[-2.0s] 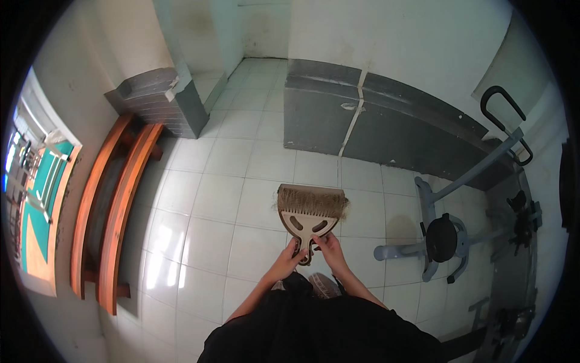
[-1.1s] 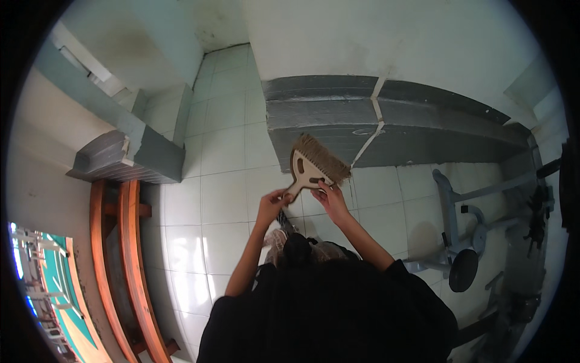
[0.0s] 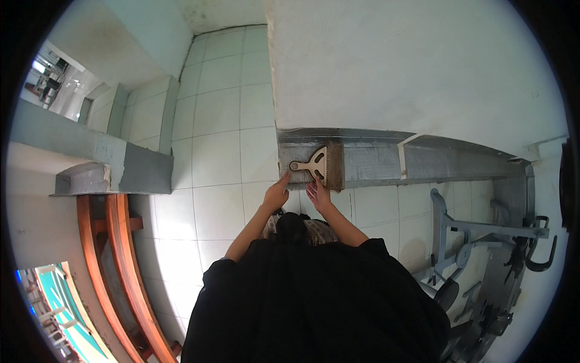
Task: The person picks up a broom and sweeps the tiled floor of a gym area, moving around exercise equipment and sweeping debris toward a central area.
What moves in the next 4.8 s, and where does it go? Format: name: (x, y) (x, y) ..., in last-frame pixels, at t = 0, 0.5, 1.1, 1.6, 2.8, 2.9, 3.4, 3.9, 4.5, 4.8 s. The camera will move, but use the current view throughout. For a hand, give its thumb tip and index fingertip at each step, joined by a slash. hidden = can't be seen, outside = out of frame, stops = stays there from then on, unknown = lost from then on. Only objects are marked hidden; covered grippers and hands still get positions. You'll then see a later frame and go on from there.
left hand: (285, 192)/(289, 173) (233, 236)/(233, 235) (197, 200)/(198, 199) (138, 116)/(135, 117) (81, 111)/(84, 111) (76, 118)/(79, 120) (60, 124)/(62, 127) (49, 137)/(50, 141) (52, 112)/(53, 114) (50, 104)/(52, 104)
right hand: (315, 176)/(312, 180) (251, 195)/(250, 199) (251, 141)/(257, 138) (199, 92)/(203, 92) (131, 69)/(133, 70) (116, 73)/(118, 76) (75, 84)/(79, 84) (64, 82)/(66, 81) (72, 75)/(73, 77) (69, 73)/(72, 73)

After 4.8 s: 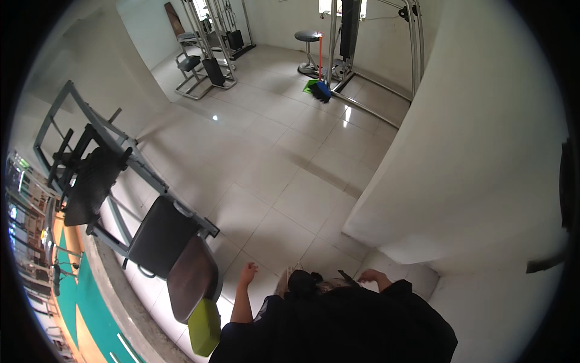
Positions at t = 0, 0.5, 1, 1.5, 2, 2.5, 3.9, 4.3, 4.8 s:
blue broom with black bristles: (324, 90) (324, 90) (324, 90) (324, 90) (324, 90) (341, 77) (323, 85) (299, 80) (256, 86)
left hand: (254, 266)/(256, 264) (245, 204)/(245, 206) (279, 124)/(277, 122) (275, 120)/(274, 123) (314, 50)/(315, 51) (339, 39)/(338, 37) (312, 43)/(313, 43) (285, 42)/(284, 44) (240, 61)/(238, 62)
right hand: (356, 281)/(358, 281) (336, 197)/(340, 200) (345, 175)/(344, 179) (334, 122)/(333, 124) (337, 57)/(336, 60) (343, 32)/(340, 34) (305, 34)/(308, 36) (272, 25)/(276, 26) (243, 17)/(243, 21)

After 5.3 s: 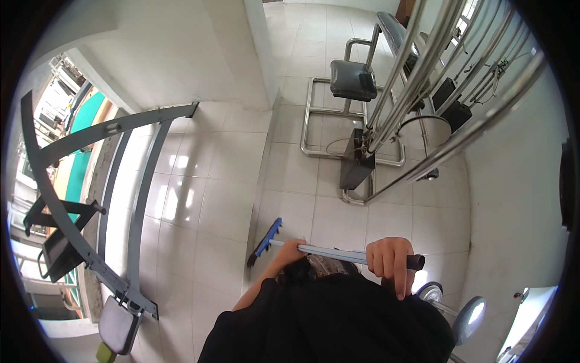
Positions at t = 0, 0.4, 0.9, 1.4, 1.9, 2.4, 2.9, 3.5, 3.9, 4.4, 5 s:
blue broom with black bristles: (322, 251) (308, 142) (307, 70) (316, 25) (309, 14) (302, 7) outside outside outside outside outside
left hand: (308, 249)/(303, 249) (302, 164)/(299, 162) (307, 100)/(307, 100) (317, 51)/(316, 51) (309, 37)/(309, 38) (302, 26)/(302, 28) (297, 10)/(296, 12) outside outside outside outside
right hand: (409, 295)/(400, 297) (373, 139)/(368, 138) (344, 34)/(340, 38) outside outside outside outside outside outside outside outside

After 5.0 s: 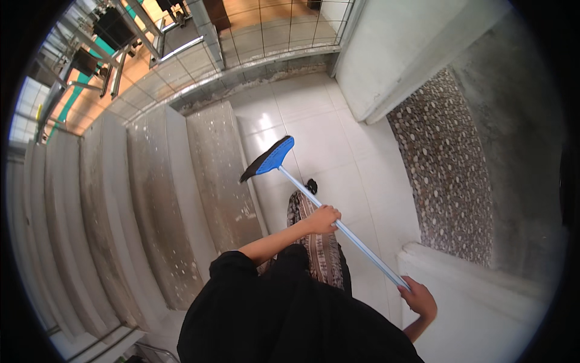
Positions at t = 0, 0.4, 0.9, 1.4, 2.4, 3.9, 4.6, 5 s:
blue broom with black bristles: (321, 207) (269, 115) (311, 172) (251, 122) (309, 182) (293, 110) (314, 95) (327, 177)
left hand: (335, 228)/(336, 221) (277, 140)/(279, 135) (324, 214)/(324, 212) (247, 146)/(252, 140) (316, 213)/(323, 210) (283, 136)/(295, 130) (305, 114)/(311, 114) (308, 209)/(313, 208)
right hand: (401, 286)/(402, 280) (289, 155)/(290, 153) (349, 238)/(348, 232) (252, 168)/(256, 163) (347, 240)/(347, 233) (291, 154)/(294, 152) (313, 132)/(315, 130) (301, 222)/(305, 223)

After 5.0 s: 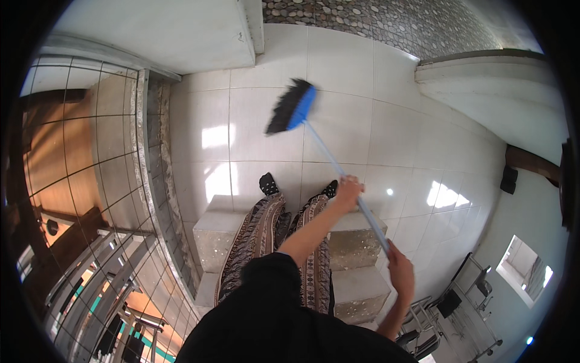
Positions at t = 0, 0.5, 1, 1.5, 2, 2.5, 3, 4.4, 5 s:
blue broom with black bristles: (335, 165) (271, 198) (387, 217) (326, 215) (406, 212) (357, 161) (393, 137) (434, 183) (419, 125)
left hand: (357, 198)/(359, 191) (281, 208)/(280, 204) (401, 239)/(399, 232) (332, 228)/(335, 218) (411, 236)/(410, 229) (353, 188)/(360, 181) (388, 176)/(402, 161) (418, 213)/(426, 207) (394, 135)/(405, 135)
right hand: (391, 253)/(389, 243) (339, 237)/(332, 226) (440, 281)/(438, 270) (387, 255)/(381, 247) (450, 291)/(448, 280) (403, 242)/(399, 232) (442, 234)/(438, 221) (466, 253)/(462, 245) (432, 192)/(429, 183)

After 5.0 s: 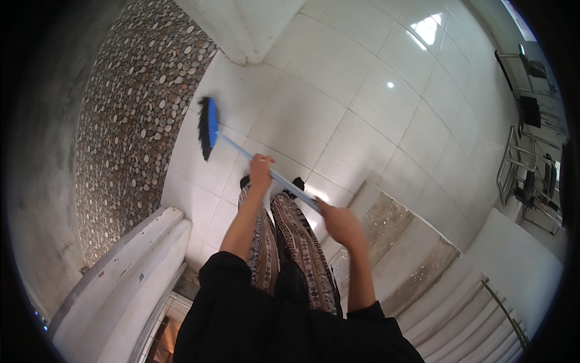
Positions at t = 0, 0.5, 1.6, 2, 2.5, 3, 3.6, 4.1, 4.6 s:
blue broom with black bristles: (256, 161) (342, 136) (276, 136) (373, 139) (387, 243) (324, 250) (407, 152) (358, 96) (486, 138)
left hand: (270, 173)/(273, 161) (369, 166)/(369, 156) (287, 163)/(286, 158) (369, 162)/(377, 151) (368, 283)/(372, 281) (294, 269)/(297, 271) (377, 169)/(384, 168) (339, 118)/(351, 110) (476, 163)/(480, 160)
right hand: (325, 212)/(318, 199) (442, 249)/(437, 226) (370, 189)/(359, 178) (439, 198)/(431, 186) (391, 361)/(389, 354) (301, 328)/(291, 328) (391, 227)/(387, 225) (404, 157)/(399, 160) (518, 205)/(514, 201)

